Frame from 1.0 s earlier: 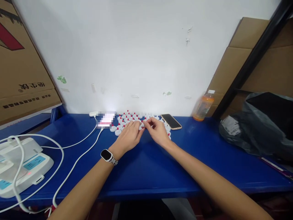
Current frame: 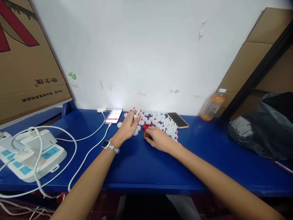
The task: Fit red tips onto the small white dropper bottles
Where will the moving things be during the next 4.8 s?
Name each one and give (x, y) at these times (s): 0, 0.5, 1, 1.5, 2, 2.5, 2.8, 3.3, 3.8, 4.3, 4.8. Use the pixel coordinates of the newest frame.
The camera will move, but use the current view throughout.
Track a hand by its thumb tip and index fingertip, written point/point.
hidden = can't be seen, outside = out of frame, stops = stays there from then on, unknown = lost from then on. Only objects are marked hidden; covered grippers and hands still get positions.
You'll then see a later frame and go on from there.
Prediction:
small white dropper bottle: (136, 116) (149, 121) (152, 123) (151, 122) (152, 123) (153, 113) (149, 116) hidden hidden hidden hidden
small white dropper bottle: hidden hidden hidden hidden hidden hidden hidden (145, 110) (148, 122) stops
left hand: (140, 116)/(139, 117) (151, 124)/(149, 123) (155, 127)/(152, 127) (153, 126)/(151, 126) (154, 129)/(152, 129) (145, 122)/(144, 119) (146, 124)/(145, 123) (145, 123)/(144, 121) (150, 125)/(148, 125) (150, 125)/(148, 125) (153, 127)/(150, 128)
right hand: (146, 138)/(145, 139) (155, 116)/(155, 117) (156, 114)/(157, 119) (154, 117)/(155, 121) (154, 123)/(155, 128) (153, 108)/(152, 109) (151, 114)/(150, 115) (146, 108)/(146, 110) (154, 121)/(153, 122) (152, 120)/(153, 121) (152, 117)/(153, 119)

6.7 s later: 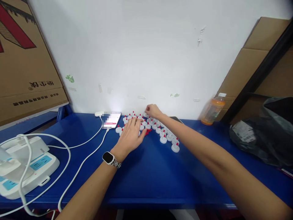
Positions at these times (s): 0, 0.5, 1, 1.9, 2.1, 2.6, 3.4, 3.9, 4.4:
small white dropper bottle: hidden hidden (150, 114) (147, 128) (148, 128) (149, 130) (151, 129) (155, 113) (149, 118)
left hand: (146, 128)/(144, 123) (147, 130)/(146, 126) (146, 128)/(145, 123) (147, 132)/(146, 130) (148, 132)/(148, 131) (150, 135)/(149, 133) (153, 132)/(155, 128) (147, 129)/(145, 118) (149, 131)/(147, 126)
right hand: (147, 112)/(146, 113) (147, 111)/(148, 112) (149, 110)/(150, 111) (153, 127)/(152, 127) (156, 128)/(155, 126) (155, 131)/(149, 130) (154, 125)/(155, 131) (154, 107)/(154, 107) (149, 113)/(149, 113)

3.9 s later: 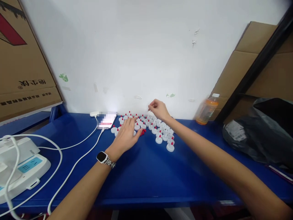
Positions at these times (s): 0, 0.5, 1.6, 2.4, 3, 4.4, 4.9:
small white dropper bottle: (150, 114) (145, 118) hidden hidden hidden hidden hidden
small white dropper bottle: hidden hidden (145, 119) (141, 129) (140, 130) (146, 129) (148, 129)
small red tip: hidden hidden hidden hidden (150, 131) (149, 125) hidden
left hand: (143, 129)/(140, 118) (144, 131)/(142, 127) (143, 130)/(142, 121) (142, 133)/(142, 131) (142, 133)/(142, 131) (149, 133)/(148, 130) (150, 135)/(149, 135)
right hand: (149, 107)/(150, 108) (145, 113)/(145, 114) (148, 115)/(147, 116) (146, 131)/(147, 131) (150, 133)/(150, 132) (151, 124)/(151, 127) (150, 128)/(151, 134)

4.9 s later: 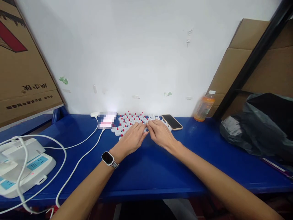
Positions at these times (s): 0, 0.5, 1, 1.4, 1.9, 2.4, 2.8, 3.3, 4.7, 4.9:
small white dropper bottle: (146, 126) (146, 126) (147, 119) (148, 117) hidden hidden hidden hidden hidden hidden
small white dropper bottle: hidden hidden hidden hidden (150, 119) (145, 126) (144, 128) (145, 129) (148, 126) (147, 127)
left hand: (148, 132)/(147, 133) (149, 132)/(148, 131) (147, 130)/(144, 117) (145, 130)/(145, 127) (145, 130)/(146, 128) (146, 130)/(145, 127) (147, 133)/(145, 131) (146, 133)/(146, 131) (140, 127)/(140, 119) (142, 129)/(142, 122)
right hand: (148, 126)/(149, 131) (148, 124)/(151, 131) (151, 113)/(152, 121) (148, 114)/(148, 114) (150, 117)/(150, 117) (148, 124)/(147, 126) (153, 130)/(152, 131) (147, 124)/(148, 125) stops

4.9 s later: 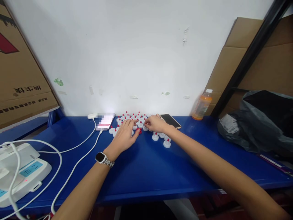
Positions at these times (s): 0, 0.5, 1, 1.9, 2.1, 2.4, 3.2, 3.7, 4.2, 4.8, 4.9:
small white dropper bottle: hidden hidden (144, 114) (136, 125) (139, 126) (141, 128) (141, 126) (144, 125) (153, 122) hidden hidden
small red tip: (146, 123) (152, 124) (152, 124) hidden hidden hidden hidden hidden hidden hidden hidden
left hand: (140, 129)/(140, 122) (144, 128)/(145, 124) (141, 122)/(140, 117) (138, 128)/(136, 130) (141, 129)/(138, 130) (144, 132)/(142, 131) (143, 131)/(142, 131) (142, 130)/(140, 119) (142, 127)/(142, 127) (149, 121)/(149, 122) (149, 122)/(149, 123)
right hand: (146, 125)/(146, 128) (152, 113)/(151, 113) (146, 110)/(146, 111) (143, 132)/(144, 132) (143, 124)/(143, 126) (142, 122)/(143, 125) (143, 124)/(145, 129) (147, 120)/(147, 124) (154, 119)/(152, 120) stops

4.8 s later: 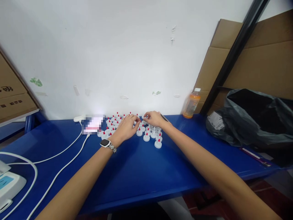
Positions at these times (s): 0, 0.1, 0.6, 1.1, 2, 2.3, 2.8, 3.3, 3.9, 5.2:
small white dropper bottle: (144, 122) (144, 122) (127, 126) (123, 128) (129, 126) (130, 128) (135, 131) (139, 136) stops
small white dropper bottle: hidden hidden hidden hidden hidden hidden hidden hidden (138, 114) (127, 130)
small red tip: hidden hidden hidden hidden (131, 122) (132, 124) (135, 127) (140, 132) stops
left hand: (139, 122)/(140, 123) (139, 123)/(140, 124) (127, 129)/(127, 123) (124, 131)/(125, 126) (130, 131)/(132, 120) (131, 132)/(133, 120) (132, 133)/(133, 124) (134, 125)/(136, 127) (130, 123)/(130, 119) (130, 134)/(131, 128)
right hand: (144, 119)/(144, 118) (144, 118)/(144, 119) (132, 121)/(130, 123) (132, 133)/(133, 134) (131, 123)/(136, 126) (133, 125)/(135, 130) (134, 127)/(137, 129) (142, 117)/(141, 117) (140, 111)/(139, 113) (134, 122)/(134, 121)

